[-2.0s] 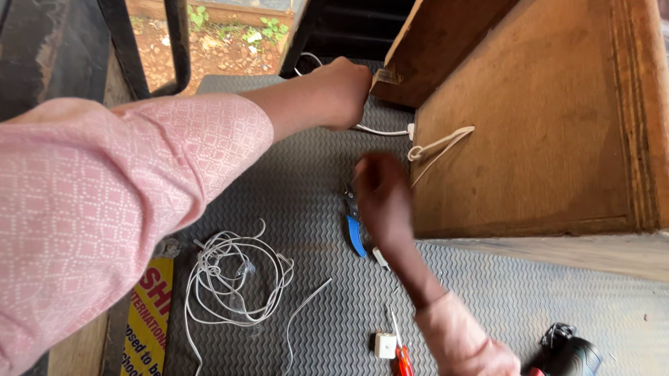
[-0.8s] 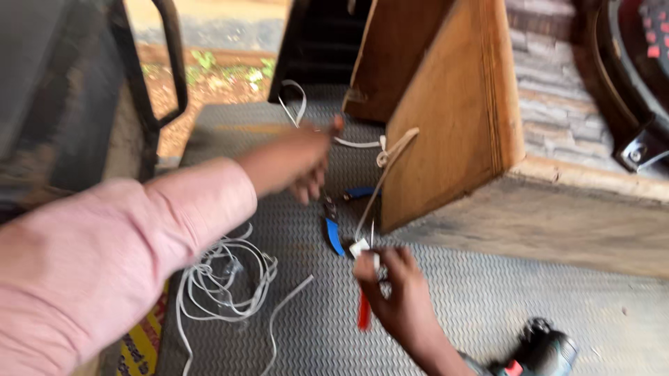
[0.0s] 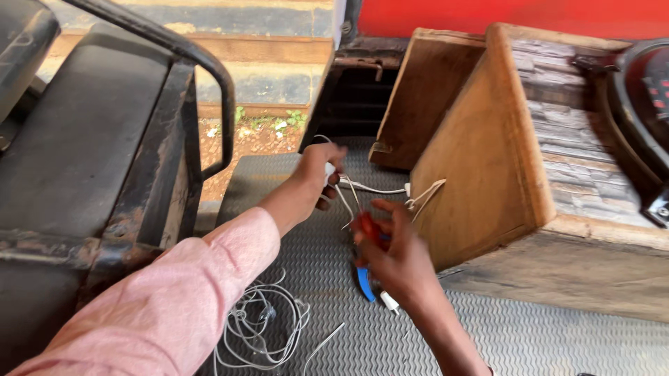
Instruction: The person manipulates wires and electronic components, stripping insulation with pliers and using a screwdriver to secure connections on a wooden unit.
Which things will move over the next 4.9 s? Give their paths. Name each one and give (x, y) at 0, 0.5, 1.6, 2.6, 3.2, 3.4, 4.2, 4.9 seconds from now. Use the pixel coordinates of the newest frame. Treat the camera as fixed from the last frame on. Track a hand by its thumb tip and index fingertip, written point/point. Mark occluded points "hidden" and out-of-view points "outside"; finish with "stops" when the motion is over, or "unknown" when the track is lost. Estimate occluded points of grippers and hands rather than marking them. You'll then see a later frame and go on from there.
red-handled screwdriver: (364, 217) (366, 208) (382, 218) (384, 206) (367, 221) (365, 220) (370, 229) (370, 246)
white plug casing half: (330, 170) hidden (358, 169) hidden hidden hidden hidden hidden
left hand: (334, 149)/(338, 174) (337, 135)/(337, 168) (365, 140)/(364, 176) (364, 123)/(364, 144) (348, 149)/(349, 170) (347, 152)/(348, 174) (353, 162)/(351, 187) (354, 177)/(350, 198)
right hand: (356, 237)/(372, 207) (362, 219)/(371, 199) (390, 217)/(380, 212) (387, 200)/(383, 212) (363, 218)/(379, 225) (370, 206)/(369, 223) (366, 222)/(376, 230) (361, 246)/(376, 240)

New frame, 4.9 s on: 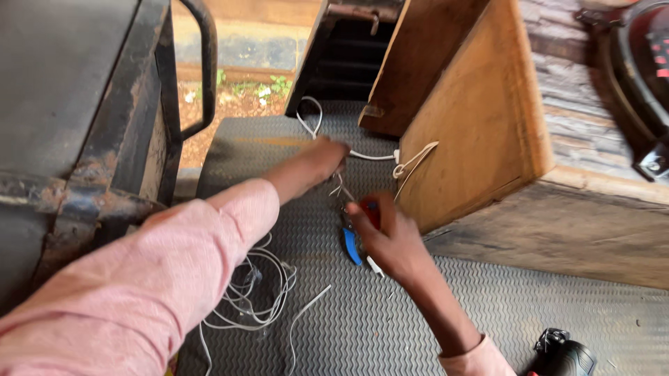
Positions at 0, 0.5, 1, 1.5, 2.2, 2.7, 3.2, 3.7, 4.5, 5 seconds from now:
red-handled screwdriver: (363, 209) (361, 285) (355, 293) (355, 294) (355, 293) (354, 293) (354, 296) (375, 278) (361, 161) (370, 156)
white plug casing half: hidden hidden (303, 178) (304, 182) (312, 174) (311, 174) (310, 172) (311, 152) hidden hidden
white plug casing half: hidden hidden hidden (304, 179) (313, 170) (314, 172) (314, 170) (313, 163) stops
left hand: (346, 144)/(342, 166) (312, 187)/(304, 179) (300, 178)/(298, 163) (303, 172)/(305, 164) (301, 174)/(303, 165) (309, 187)/(305, 169) (307, 177)/(305, 171) (300, 159)/(298, 148) (331, 157)/(340, 157) (334, 156)/(342, 153)
right hand: (354, 211)/(368, 206) (357, 295)/(364, 289) (351, 303)/(360, 297) (352, 304)/(363, 299) (351, 303)/(364, 295) (351, 302)/(364, 295) (351, 306)/(365, 299) (365, 284)/(376, 278) (343, 159)/(339, 167) (347, 156)/(348, 160)

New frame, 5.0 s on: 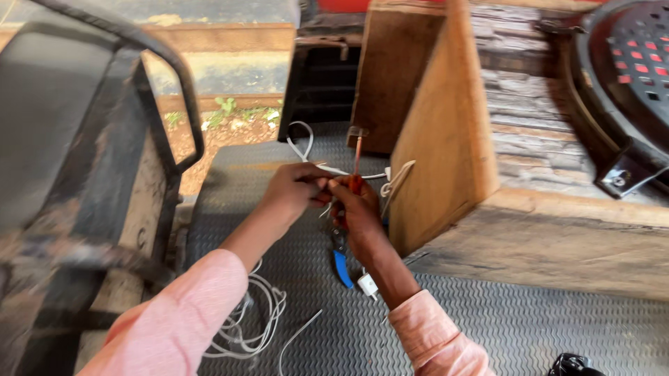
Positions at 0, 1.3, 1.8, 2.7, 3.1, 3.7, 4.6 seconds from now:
red-handled screwdriver: (355, 182) (364, 175) (356, 180) (353, 188) (351, 211) (363, 212) (361, 186)
white cable with stripped end: (305, 159) (305, 159) (305, 159) (305, 159) (305, 159) (301, 164) (295, 169)
small metal plug pin: (324, 183) (336, 177) (330, 182) (329, 188) (332, 210) (344, 216) (339, 185)
left hand: (321, 181)/(330, 178) (329, 182)/(335, 170) (323, 187)/(326, 176) (322, 193)/(326, 183) (324, 211)/(329, 204) (312, 196)/(322, 191) (322, 179)/(317, 172)
right hand: (332, 182)/(333, 186) (343, 178)/(342, 176) (335, 185)/(334, 183) (334, 193)/(334, 191) (335, 215)/(336, 214) (347, 213)/(348, 211) (347, 186)/(346, 186)

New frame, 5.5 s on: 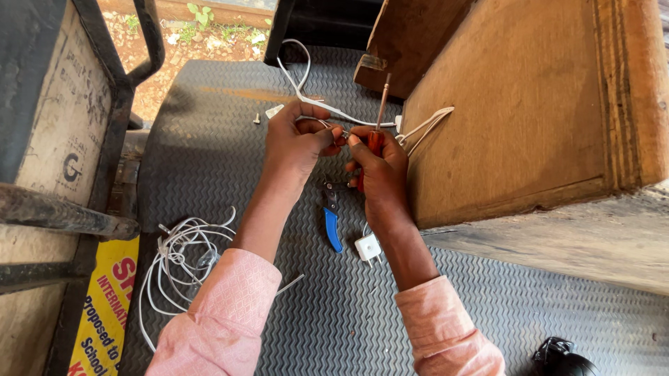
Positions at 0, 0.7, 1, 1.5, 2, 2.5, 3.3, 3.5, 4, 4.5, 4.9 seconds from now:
red-handled screwdriver: (376, 137) (374, 134) (372, 135) (374, 134) (367, 133) (370, 133) (346, 169) (346, 176) (347, 177) (339, 177) (334, 174)
small metal plug pin: (346, 135) (343, 135) (339, 136) (342, 135) (336, 134) (338, 132) (320, 121) (316, 122) stops
left hand: (336, 130)/(328, 117) (335, 132)/(327, 121) (331, 134)/(323, 125) (336, 129)/(329, 122) (328, 132)/(329, 121) (332, 133)/(333, 120) (312, 128)/(312, 116) (307, 128)/(307, 117) stops
right hand: (353, 139)/(353, 135) (352, 136)/(348, 134) (349, 137)/(346, 134) (349, 136)/(346, 132) (346, 135)/(342, 131) (347, 135)/(344, 130) (339, 177)/(356, 153) (340, 184)/(352, 167) (342, 185)/(354, 168) (340, 183)/(343, 178) (338, 172)/(333, 181)

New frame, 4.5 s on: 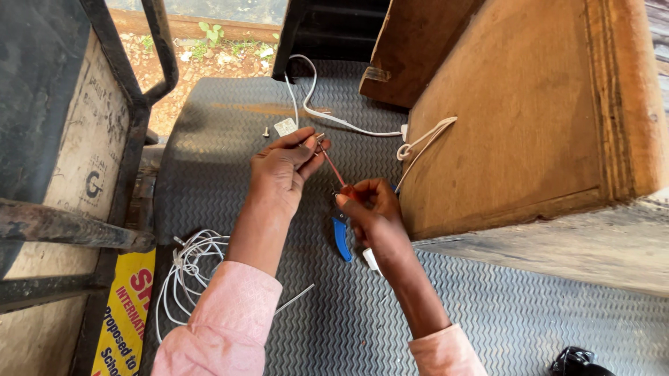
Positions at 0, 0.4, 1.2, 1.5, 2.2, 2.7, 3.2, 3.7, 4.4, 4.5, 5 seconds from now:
red-handled screwdriver: (346, 189) (341, 186) (347, 186) (347, 187) (349, 191) (345, 190) (371, 147) (351, 120) (352, 164) stops
small metal plug pin: (320, 137) (320, 134) (325, 135) (327, 135) (326, 137) (325, 138) (335, 148) (335, 133) (312, 119) stops
left hand: (311, 143)/(313, 132) (310, 140)/(311, 132) (316, 138)/(317, 130) (318, 138)/(319, 130) (316, 141)/(317, 132) (317, 143)/(317, 135) (321, 145)/(327, 138) (327, 132)/(326, 131) (305, 109)/(319, 120) (305, 109)/(318, 120) (309, 112)/(321, 123)
right hand: (348, 195)/(350, 190) (345, 185)/(340, 193) (352, 186)/(342, 195) (348, 188)/(341, 193) (352, 188)/(348, 194) (343, 193)/(343, 195) (347, 151)/(351, 152) (334, 138)/(341, 139) (344, 175)/(355, 152) stops

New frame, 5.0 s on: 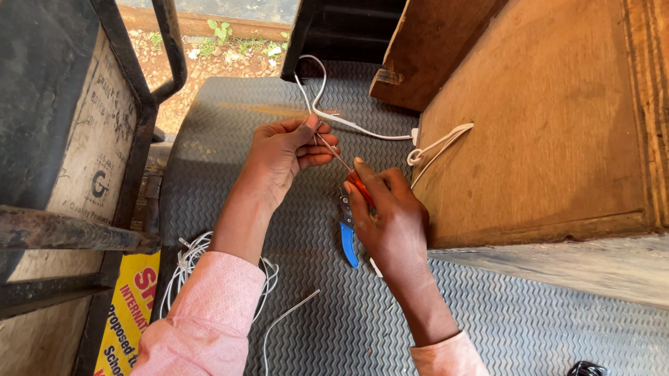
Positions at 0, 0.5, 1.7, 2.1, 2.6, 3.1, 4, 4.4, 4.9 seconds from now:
red-handled screwdriver: (353, 178) (352, 176) (326, 269) (320, 265) stops
white cable with stripped end: (317, 112) (314, 111) (313, 111) (313, 111) (313, 111) (305, 105) (315, 109) stops
small metal plug pin: (317, 127) (315, 126) (273, 86) (250, 98) (256, 122) (325, 134) (335, 145) stops
left hand: (313, 117)/(325, 127) (312, 117)/(324, 126) (275, 93)/(270, 91) (264, 106)/(257, 102) (271, 127)/(272, 127) (330, 143)/(328, 135) (331, 153)/(333, 145) stops
right hand: (350, 187)/(358, 161) (349, 188)/(359, 161) (317, 277)/(335, 267) (302, 187)/(312, 182) (301, 144)/(308, 138) (347, 152)/(348, 148) (348, 147)/(342, 157) stops

